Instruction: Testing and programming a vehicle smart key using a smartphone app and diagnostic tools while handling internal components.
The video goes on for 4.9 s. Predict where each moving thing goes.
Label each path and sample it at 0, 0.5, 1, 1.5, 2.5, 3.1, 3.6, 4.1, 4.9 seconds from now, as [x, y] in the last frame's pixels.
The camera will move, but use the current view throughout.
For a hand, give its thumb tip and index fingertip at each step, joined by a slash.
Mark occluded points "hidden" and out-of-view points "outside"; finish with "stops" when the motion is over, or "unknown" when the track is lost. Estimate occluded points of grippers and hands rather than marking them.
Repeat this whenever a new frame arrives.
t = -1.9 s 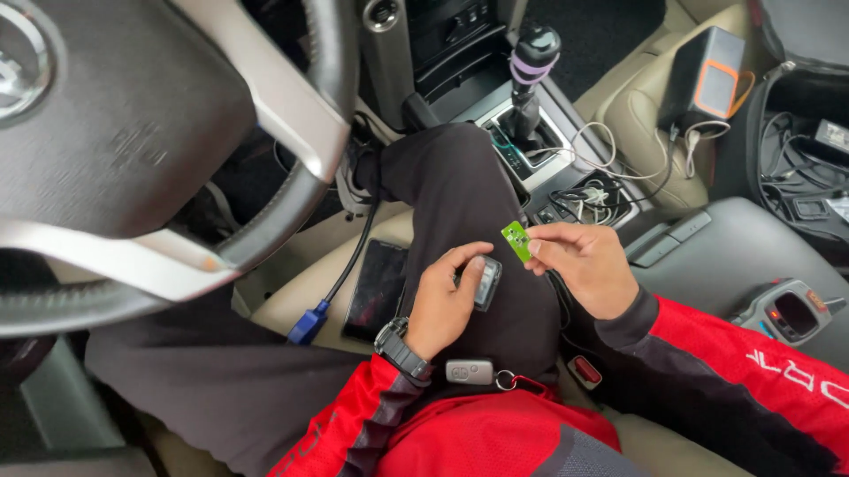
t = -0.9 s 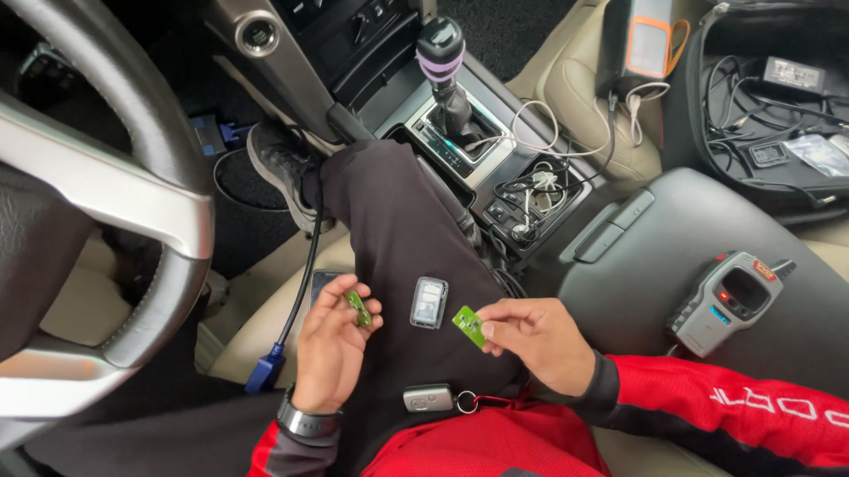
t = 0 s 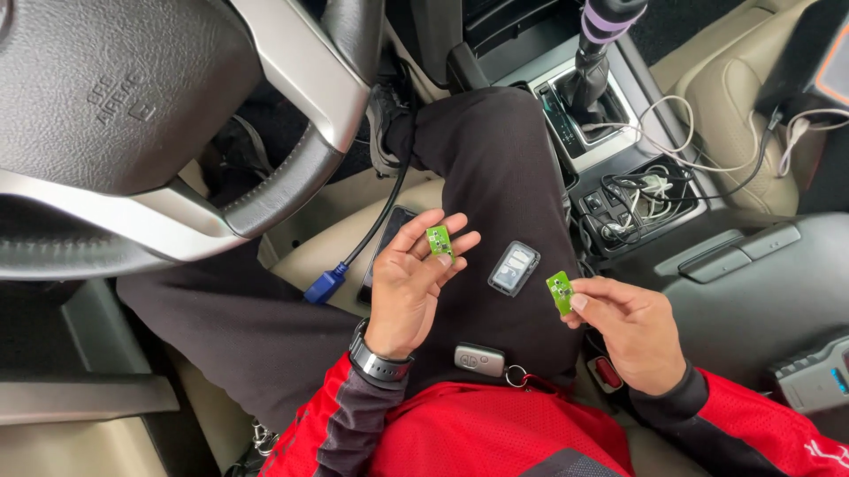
green circuit board: [439, 242] [438, 243] [437, 244] [435, 246] [424, 241] [382, 237] [407, 248] [375, 243] [383, 242]
left hand: [451, 256]/[442, 216] [452, 255]/[442, 216] [450, 256]/[441, 219] [446, 256]/[443, 216] [435, 249]/[429, 212] [398, 244]/[380, 206] [422, 256]/[408, 219] [394, 253]/[371, 212] [399, 251]/[379, 214]

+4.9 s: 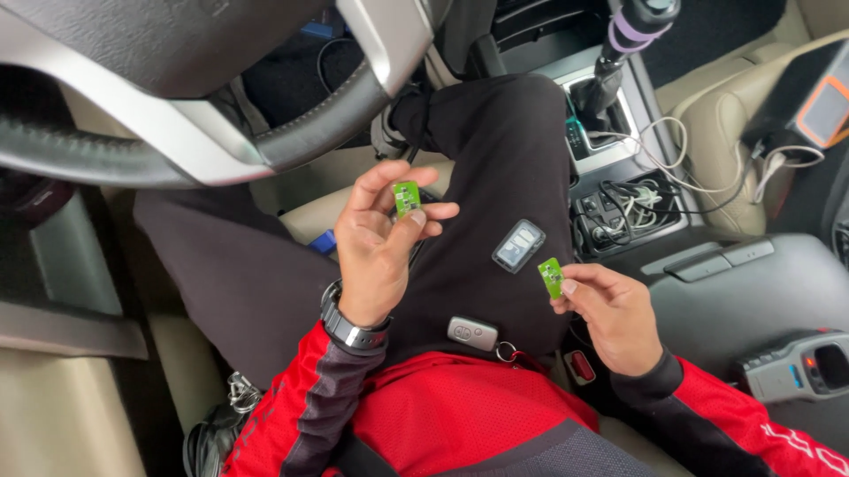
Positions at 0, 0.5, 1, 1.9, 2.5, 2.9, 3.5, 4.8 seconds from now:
green circuit board: [552, 278] [549, 283] [550, 283] [547, 284] [519, 307] [514, 312] [515, 309] hidden
green circuit board: [406, 200] [404, 200] [403, 200] [398, 198] [481, 188] [516, 178] stops
left hand: [420, 211]/[407, 171] [418, 211]/[403, 173] [416, 209]/[404, 173] [412, 211]/[401, 173] [485, 200]/[491, 159] [518, 191]/[534, 149] [518, 189]/[530, 146] [520, 193]/[537, 159]
right hand: [568, 282]/[562, 272] [565, 287]/[555, 281] [564, 287]/[557, 278] [561, 288]/[552, 278] [537, 309]/[530, 294] [529, 320]/[520, 305] [527, 324]/[519, 306] unknown

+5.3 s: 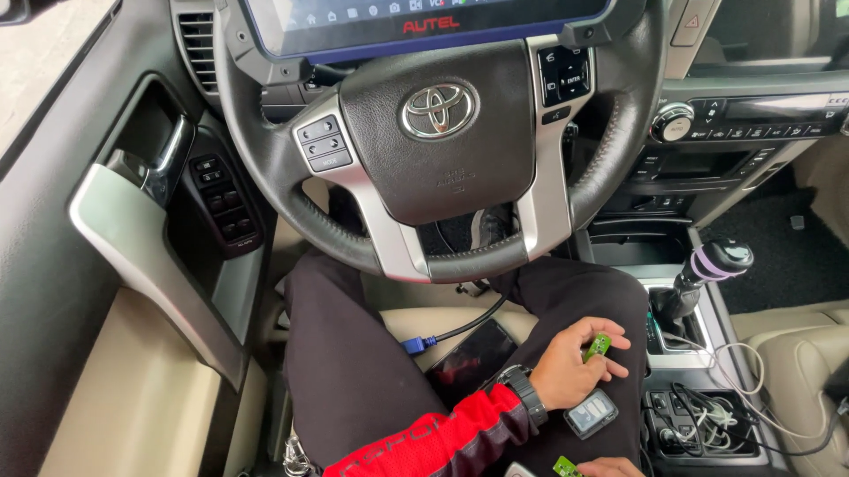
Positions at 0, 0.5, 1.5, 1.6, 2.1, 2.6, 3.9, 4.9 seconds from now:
green circuit board: hidden [571, 471] outside outside [589, 452] [605, 448] stops
black smartphone: [472, 360] [472, 360] [472, 360] [472, 360] [472, 360] [472, 360] [450, 343] [465, 392]
left hand: [598, 358]/[620, 336] [599, 359]/[621, 338] [599, 360]/[622, 340] [600, 362]/[623, 342] [602, 356]/[632, 330] [626, 347]/[640, 331] [464, 355]/[459, 338] [430, 365]/[495, 377]

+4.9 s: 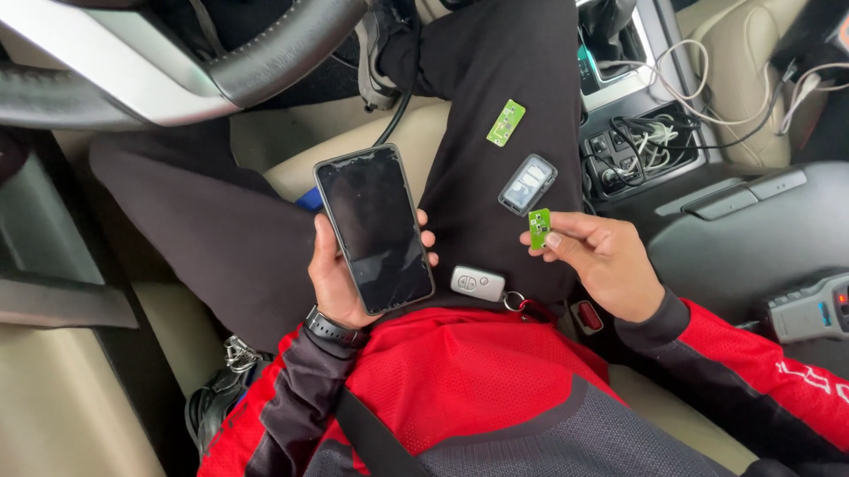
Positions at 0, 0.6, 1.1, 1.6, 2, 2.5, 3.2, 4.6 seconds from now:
green circuit board: [539, 229] [542, 232] [543, 227] [541, 227] [541, 228] [539, 230] [515, 244] [514, 245]
black smartphone: [374, 229] [364, 215] [371, 213] [369, 214] [368, 214] [370, 214] [367, 212] [385, 189]
left hand: [321, 218]/[403, 199] [313, 204]/[389, 186] [322, 200]/[392, 183] [321, 201]/[389, 185] [321, 202]/[387, 185] [322, 203]/[388, 184] [317, 203]/[385, 186] [384, 252]/[410, 184]
right hand: [550, 237]/[534, 218] [551, 239]/[534, 219] [552, 238]/[537, 217] [552, 237]/[537, 216] [551, 238]/[536, 217] [551, 238]/[536, 218] [517, 263]/[517, 234] [493, 306]/[483, 268]

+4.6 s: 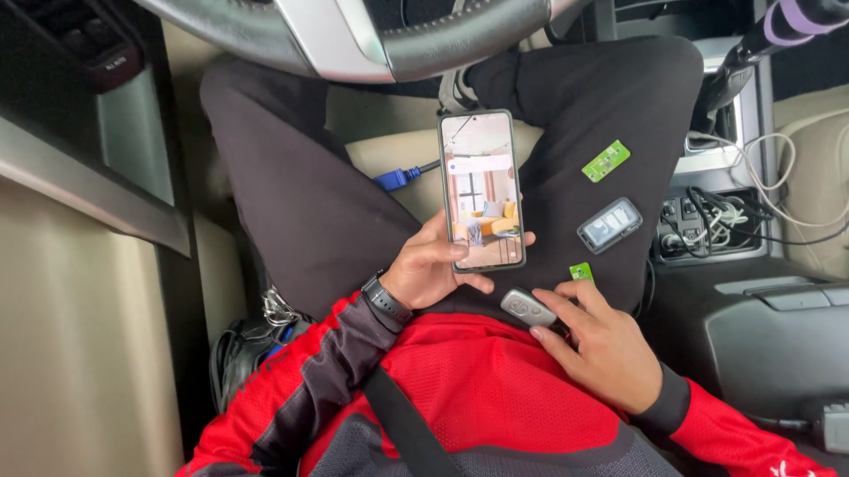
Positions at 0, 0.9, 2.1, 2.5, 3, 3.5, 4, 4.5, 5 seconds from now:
silver smart key with ring: [528, 309] [551, 323] stops
black smartphone: [482, 191] [491, 196] [554, 220] [538, 210] stops
left hand: [468, 250]/[502, 193] [476, 237]/[496, 208] [522, 306]/[553, 256] [506, 289]/[538, 228] [499, 275]/[530, 229] [497, 267]/[529, 229] [496, 264]/[531, 227] [504, 295]/[532, 229] [524, 301]/[534, 232]
right hand: [539, 332]/[538, 293] [548, 345]/[581, 357] [586, 355]/[572, 286] [584, 362]/[554, 295] [570, 358]/[548, 295] [568, 363]/[544, 300] [562, 358]/[543, 298] [575, 359]/[548, 297] [564, 349]/[544, 292]

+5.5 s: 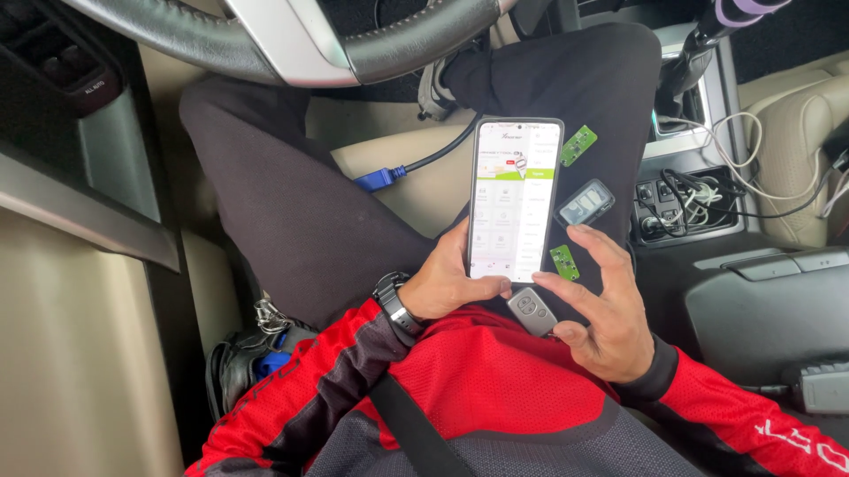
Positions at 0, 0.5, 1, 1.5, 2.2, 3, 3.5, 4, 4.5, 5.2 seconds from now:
black smartphone: [515, 200] [513, 199] [512, 199] [501, 200] [515, 204] [532, 219] [518, 209] [500, 203] [487, 198] [477, 195]
left hand: [512, 284]/[512, 226] [512, 281]/[513, 233] [498, 266]/[512, 224] [502, 237]/[500, 225] [465, 223]/[512, 221] [478, 237]/[528, 234] [472, 234]/[508, 201] [461, 219]/[492, 192] [450, 205]/[480, 198] [446, 197]/[472, 190]
right hand: [562, 332]/[537, 275] [562, 332]/[541, 273] [562, 331]/[540, 271] [558, 329]/[539, 266] [560, 320]/[549, 256] [554, 323]/[556, 247] [558, 312]/[558, 236] [562, 272]/[564, 246] [553, 276]/[559, 234] [551, 282]/[544, 259]

